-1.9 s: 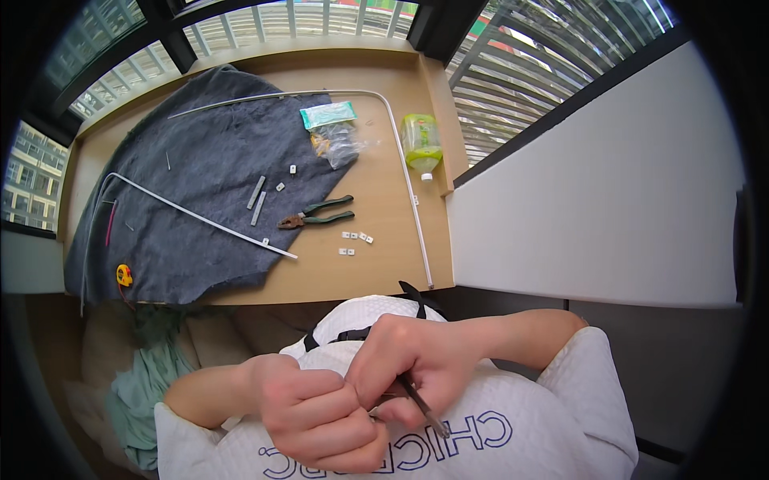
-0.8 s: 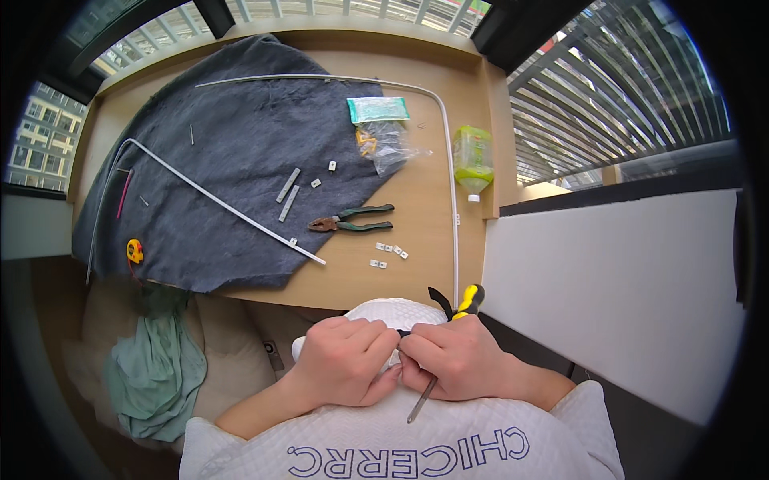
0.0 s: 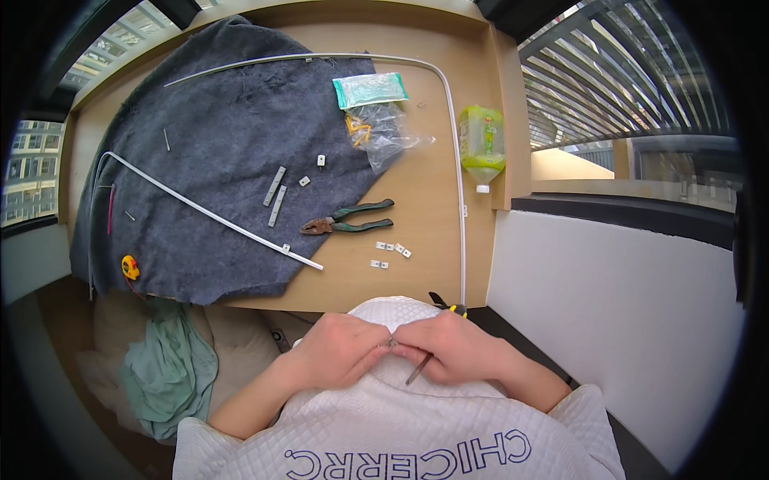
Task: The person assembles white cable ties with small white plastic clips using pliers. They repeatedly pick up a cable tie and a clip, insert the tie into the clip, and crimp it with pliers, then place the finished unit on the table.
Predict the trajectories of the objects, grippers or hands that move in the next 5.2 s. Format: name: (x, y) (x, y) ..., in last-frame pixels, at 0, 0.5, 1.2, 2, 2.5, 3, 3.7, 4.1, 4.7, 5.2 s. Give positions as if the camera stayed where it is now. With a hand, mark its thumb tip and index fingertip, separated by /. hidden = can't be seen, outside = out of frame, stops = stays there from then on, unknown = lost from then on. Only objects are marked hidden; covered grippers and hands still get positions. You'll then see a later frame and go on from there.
yellow and black screwdriver: (442, 331) (450, 256) (439, 310) (418, 408) (424, 436) (430, 463) (411, 439) (429, 392) (427, 427) (449, 286)
small white clip: (393, 343) (418, 227) (412, 210) stops
small white clip: (304, 181) (304, 181) (336, 278) (368, 431) (387, 435) outside (356, 449) (359, 410) (372, 417) (379, 252)
left hand: (385, 353)/(375, 348) (311, 209)/(308, 203) (327, 285)/(330, 261) (369, 424)/(365, 426) (373, 430)/(379, 438) (378, 475)/outside (375, 444)/(351, 432) (371, 411)/(351, 397) (373, 428)/(359, 411) (347, 260)/(344, 267)
right hand: (400, 356)/(413, 351) (419, 229)/(424, 245) (376, 306)/(378, 285) (373, 431)/(368, 417) (391, 431)/(374, 426) outside/(395, 475) (370, 445)/(372, 440) (372, 420)/(380, 416) (403, 428)/(404, 428) (392, 257)/(392, 270)

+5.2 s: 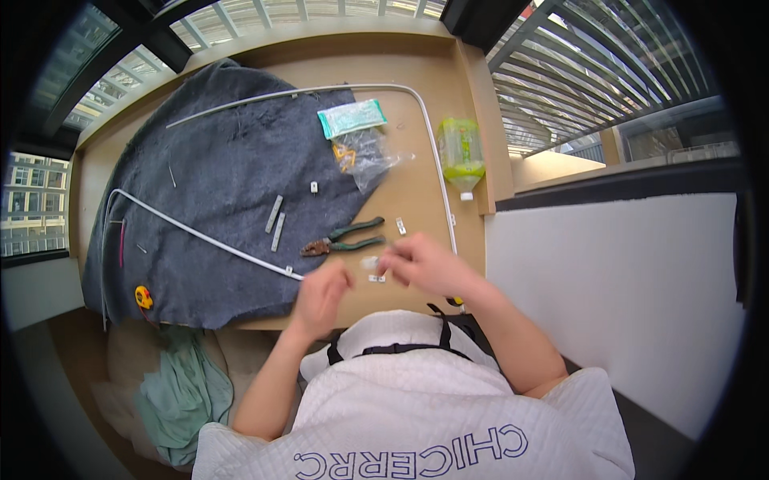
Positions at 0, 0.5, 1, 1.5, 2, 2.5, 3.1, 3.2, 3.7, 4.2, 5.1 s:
yellow and black screwdriver: (440, 288) (438, 263) (424, 323) (423, 384) (423, 386) (406, 377) (392, 388) (390, 395) (386, 412) (425, 354) (440, 336)
small white clip: (371, 263) (406, 231) (400, 228) stops
small white clip: (314, 187) (313, 192) (336, 300) (366, 377) (376, 409) (377, 420) (380, 408) (377, 416) (379, 442) (365, 396) (383, 387)
left hand: (342, 272)/(341, 280) (315, 201)/(313, 191) (334, 313)/(336, 283) (369, 375)/(362, 348) (360, 391)/(365, 392) (362, 397)/(365, 399) (361, 392)/(364, 395) (364, 399)/(364, 405) (372, 426)/(356, 429) (380, 379)/(350, 364) (387, 371)/(375, 366)
right hand: (383, 266)/(385, 278) (411, 232)/(410, 247) (357, 322)/(342, 287) (373, 380)/(361, 366) (378, 403)/(370, 385) (377, 406)/(366, 392) (369, 401)/(366, 386) (371, 404)/(362, 392) (375, 428)/(369, 415) (369, 374)/(365, 360) (388, 365)/(403, 366)

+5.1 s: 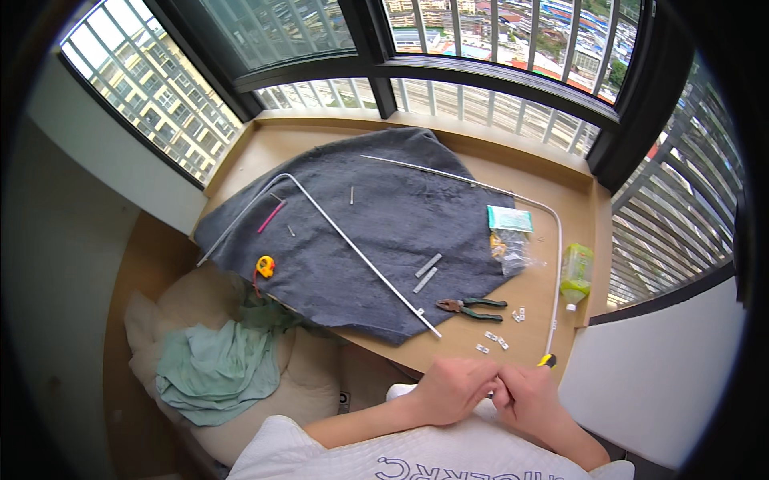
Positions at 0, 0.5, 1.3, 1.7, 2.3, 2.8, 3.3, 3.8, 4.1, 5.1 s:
yellow and black screwdriver: (543, 366) (525, 397) (551, 353) (458, 260) (454, 250) stops
bent white rod: (549, 209) (549, 209) (549, 209) (549, 209) (549, 209) (546, 213) (529, 191) (517, 194) (505, 195) (514, 231)
small white clip: (493, 391) (496, 410) (485, 347) (495, 346) stops
small white clip: (554, 324) (554, 324) (554, 324) (554, 324) (554, 324) (554, 324) (559, 331) (564, 339) (564, 321) hidden
left hand: (493, 388)/(487, 381) (477, 418)/(482, 409) (483, 354)/(468, 354) (455, 274)/(460, 287) (451, 218)/(446, 215) (460, 187)/(464, 184) (428, 160)/(424, 161) (408, 193)/(407, 195) (396, 201)/(395, 202) (386, 213)/(384, 212)
right hand: (493, 387)/(504, 390) (494, 419)/(500, 420) (546, 319)/(537, 333) (469, 222)/(464, 226) (565, 308)/(566, 311) (541, 353)/(545, 354) (560, 313)/(545, 309) (559, 350)/(557, 356) (562, 332)/(564, 340) (540, 286)/(525, 283)

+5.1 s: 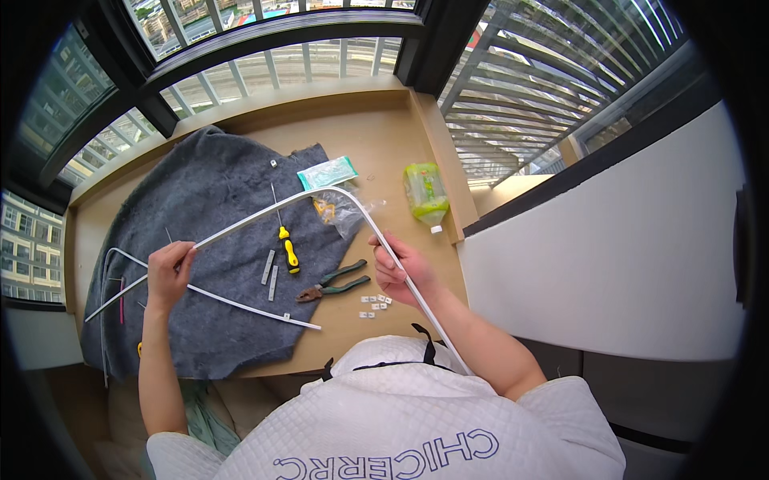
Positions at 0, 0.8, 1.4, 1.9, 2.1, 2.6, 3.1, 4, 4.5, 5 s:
bent white rod: (333, 188) (360, 158) stops
small white clip: (274, 163) (274, 163) (264, 164) (255, 165) (275, 259) (302, 346) (333, 375) (356, 343) (361, 345) (369, 352)
left hand: (193, 249)/(192, 248) (255, 193)/(253, 194) (281, 175)/(277, 171) (253, 169)/(253, 161) (272, 266)/(271, 256) (298, 350)/(295, 340) (323, 378)/(317, 373) (378, 376)/(365, 356) (371, 367)/(364, 353) (368, 368)/(360, 353)
right hand: (387, 234)/(368, 241) (414, 245)/(414, 258) (415, 233)/(423, 242) (404, 250)/(410, 248) (397, 256)/(398, 244) (349, 291)/(335, 276) (345, 378)/(332, 370) (370, 354)/(357, 346) (375, 345)/(366, 344) (373, 345)/(365, 346)

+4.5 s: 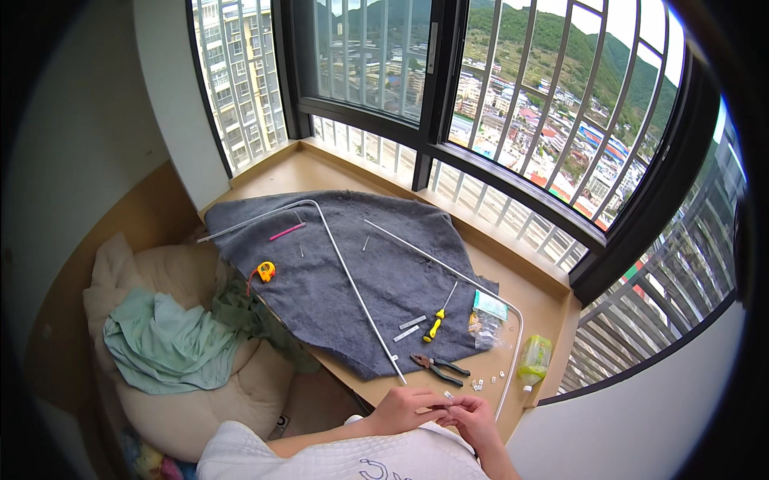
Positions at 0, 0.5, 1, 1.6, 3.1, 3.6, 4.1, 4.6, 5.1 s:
small white clip: (448, 397) (447, 406) (449, 408) (449, 420) (456, 419) (452, 404) (459, 400) stops
small white clip: (494, 379) (494, 379) (494, 379) (494, 379) (494, 379) (494, 379) (494, 379) (480, 382) (467, 398)
left hand: (443, 413)/(449, 401) (441, 412)/(447, 398) (434, 412)/(442, 404) (437, 420)/(445, 412) (429, 430)/(433, 429) (441, 411)/(433, 411) (445, 405)/(434, 406) (441, 390)/(442, 387) (455, 408)/(464, 397)
right hand: (450, 408)/(443, 404) (447, 408)/(438, 407) (438, 409)/(430, 410) (437, 417)/(428, 415) (448, 429)/(448, 431) (465, 402)/(467, 399) (466, 395)/(473, 393) (476, 385)/(476, 384) (465, 401)/(464, 402)

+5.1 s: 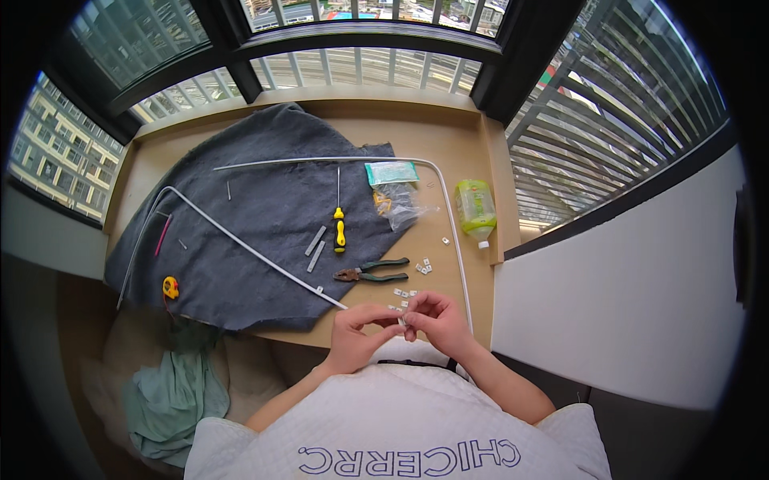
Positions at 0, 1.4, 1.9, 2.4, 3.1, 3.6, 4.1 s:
small white clip: (402, 319) hidden hidden (401, 356) (399, 365) (392, 384) (384, 338)
left hand: (400, 330)/(401, 313) (395, 392)/(382, 392) (408, 398)/(400, 391) (404, 366)/(399, 345) (402, 374)/(389, 374) (388, 383)/(390, 380) (371, 336)/(369, 349)
right hand: (406, 316)/(406, 316) (395, 398)/(395, 406) (401, 396)/(385, 398) (403, 357)/(398, 345) (400, 376)/(410, 374) (398, 388)/(400, 392) (393, 337)/(392, 347)

